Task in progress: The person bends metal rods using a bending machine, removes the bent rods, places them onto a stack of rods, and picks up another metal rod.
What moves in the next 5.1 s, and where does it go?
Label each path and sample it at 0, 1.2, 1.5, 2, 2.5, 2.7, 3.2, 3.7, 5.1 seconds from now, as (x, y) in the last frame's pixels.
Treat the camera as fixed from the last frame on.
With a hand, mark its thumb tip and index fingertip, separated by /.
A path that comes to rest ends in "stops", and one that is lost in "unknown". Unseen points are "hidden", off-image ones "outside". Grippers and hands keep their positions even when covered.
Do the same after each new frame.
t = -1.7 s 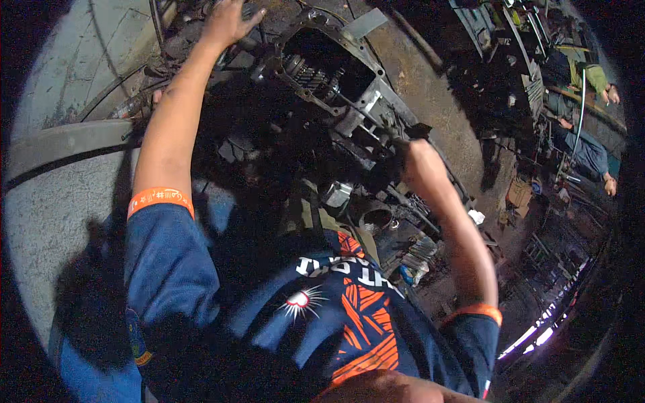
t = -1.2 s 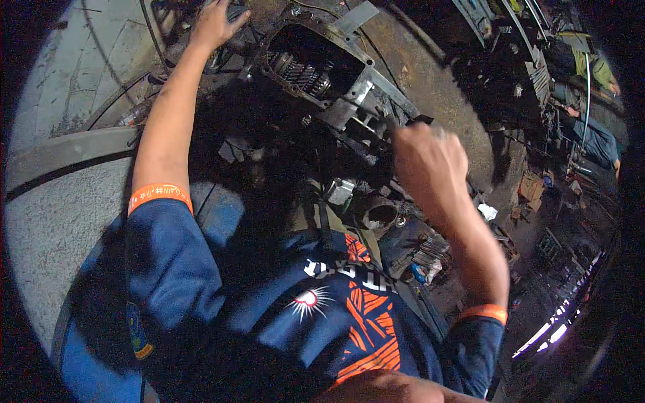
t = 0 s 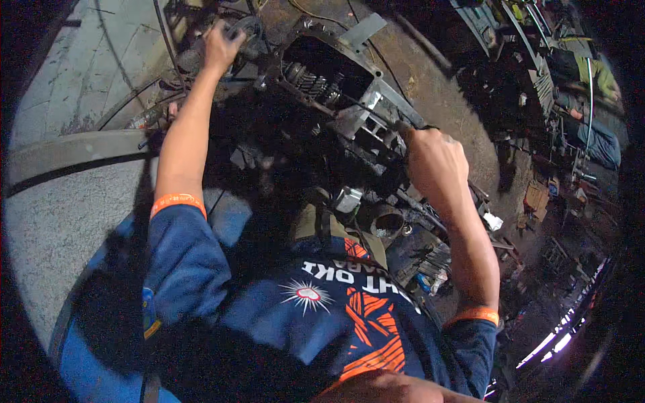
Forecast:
thin metal rod: (395, 127) (408, 208) (380, 217) (338, 211) stops
dark metal handwheel: (242, 42) (289, 73) stops
green switch lever: hidden hidden hidden (349, 208) (388, 225) stops
left hand: (243, 31)/(229, 21) (335, 212)/(330, 212) (337, 210)/(335, 212) (332, 206)/(322, 202) (418, 136)/(411, 125) (423, 143)/(415, 131) (445, 147)/(433, 136) (453, 164)/(439, 151) (447, 161)/(432, 154)
right hand: (419, 150)/(421, 153) (389, 206)/(390, 203) (367, 199)/(368, 197) (460, 236)/(460, 231) (478, 216)/(474, 206) (479, 217)/(475, 209) (484, 222)/(478, 213) (485, 226)/(478, 217) unknown

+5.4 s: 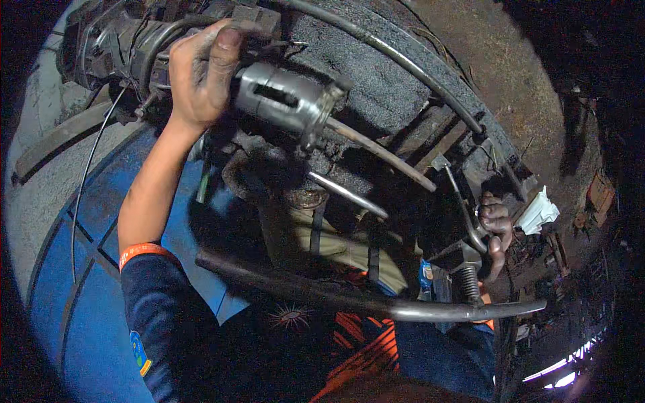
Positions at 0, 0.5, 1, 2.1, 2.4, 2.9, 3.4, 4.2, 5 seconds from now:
wooden-handled brush: hidden hidden hidden (438, 184) (425, 208) (361, 220) (359, 192) (344, 184) (338, 204)
green switch lever: (204, 183) hidden hidden (199, 206) (203, 192) (199, 206) (203, 199) stops
sliding vise with long steel handle: (388, 307) (410, 305) (462, 303) stops
left hand: (235, 35)/(243, 28) (246, 34)/(241, 21) (228, 56)/(227, 40) (216, 192)/(200, 176) (218, 182)/(202, 168) (215, 188)/(209, 172) (225, 188)/(213, 170) (227, 186)/(211, 166) (230, 186)/(214, 168)
right hand: (489, 241)/(477, 220) (495, 225)/(481, 206) (435, 260)/(441, 262) (430, 196)/(435, 185) (403, 219)/(405, 211) (362, 247)/(369, 230) (348, 223)/(355, 215) (343, 221)/(351, 213) (350, 227)/(356, 213)

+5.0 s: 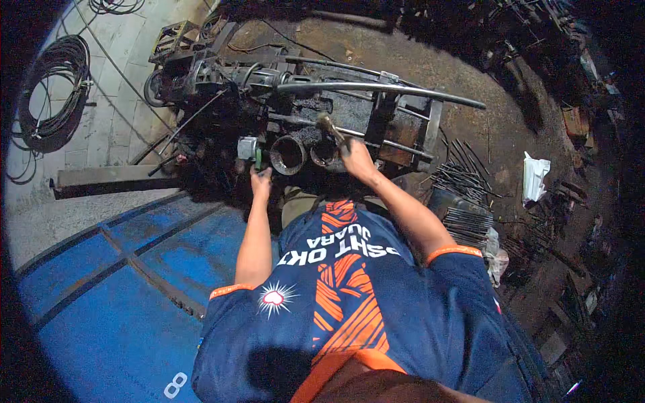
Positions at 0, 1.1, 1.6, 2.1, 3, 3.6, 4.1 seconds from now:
wooden-handled brush: (334, 134) (405, 157) (353, 148) (336, 105) (406, 156) hidden hidden
right hand: (345, 145)/(347, 142) (399, 169)/(399, 169) (364, 163)/(363, 159) (335, 112)/(339, 113) (398, 179)/(401, 169) (392, 99)/(394, 84) (382, 82)/(371, 77)

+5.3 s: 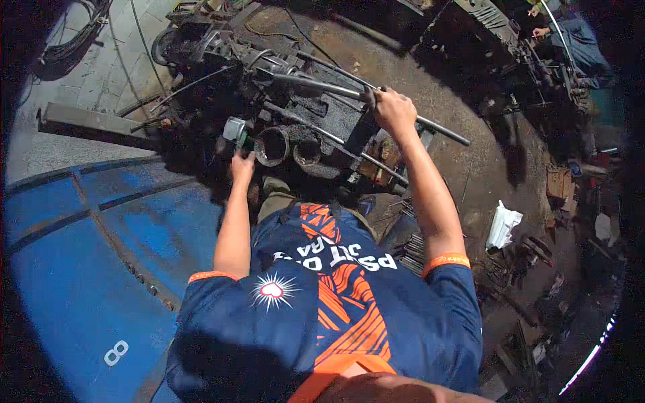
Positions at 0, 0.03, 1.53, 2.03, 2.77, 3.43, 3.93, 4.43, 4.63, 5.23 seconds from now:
right hand: (371, 94)/(380, 97) (374, 94)/(378, 96) (370, 92)/(375, 94) (366, 90)/(372, 93) (365, 89)/(372, 92) (371, 96)/(373, 91) (371, 89)/(371, 83) (373, 88)/(372, 80) (372, 86)/(371, 78) (371, 85)/(368, 76)

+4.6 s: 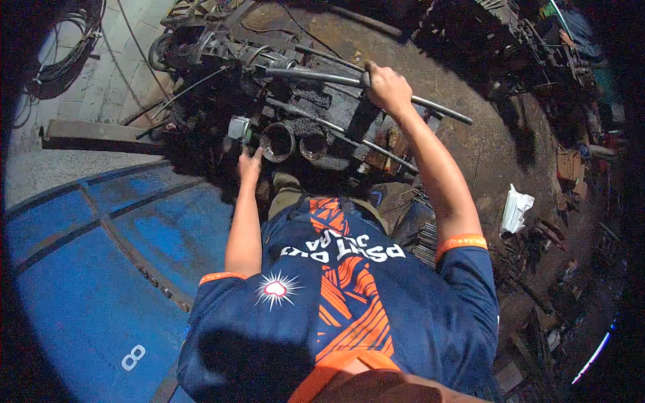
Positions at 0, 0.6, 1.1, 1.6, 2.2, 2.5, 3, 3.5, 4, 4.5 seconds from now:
thin metal rod: (185, 90) (185, 90) (185, 90) (185, 90) (185, 90) (185, 90) (185, 90) (178, 88) (196, 75) (182, 73)
green switch lever: (247, 137) (247, 137) (246, 137) (245, 138) (246, 140) (245, 144) (261, 154) hidden hidden hidden
sliding vise with long steel handle: (372, 85) (370, 85) (370, 84) (369, 84) (369, 85) (364, 85) (318, 61) stops
left hand: (261, 148)/(249, 146) (261, 148)/(247, 144) (261, 148)/(245, 145) (249, 145)/(245, 146) (244, 146)/(243, 150) (245, 154)/(243, 157) (260, 165)/(260, 161) (163, 85)/(163, 85) (168, 38)/(167, 34) (173, 46)/(167, 35)
right hand: (372, 76)/(371, 67) (372, 74)/(368, 66) (366, 73)/(369, 68) (364, 72)/(368, 69) (368, 74)/(367, 70) (368, 78)/(367, 72) (282, 77)/(287, 71) (192, 84)/(193, 83) (207, 65)/(204, 65) (196, 63)/(194, 64)

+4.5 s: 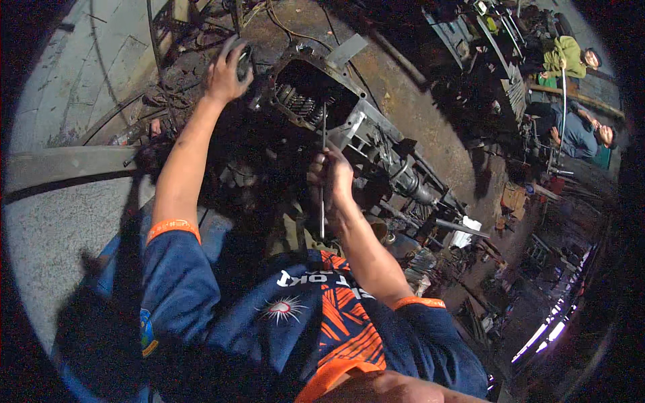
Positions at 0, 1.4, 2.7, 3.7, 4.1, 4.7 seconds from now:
thin metal rod: (324, 169) (327, 161) (326, 156) (382, 142) (380, 147) (374, 141)
left hand: (251, 66)/(245, 42) (261, 47)/(260, 25) (261, 49)/(255, 32) (262, 48)/(256, 36) (282, 75)/(280, 66) (349, 144)/(352, 130)
right hand: (327, 146)/(318, 140) (331, 135)/(327, 133) (324, 167)/(324, 152) (362, 141)/(365, 145) (364, 151)/(365, 153) (372, 152)/(373, 150)

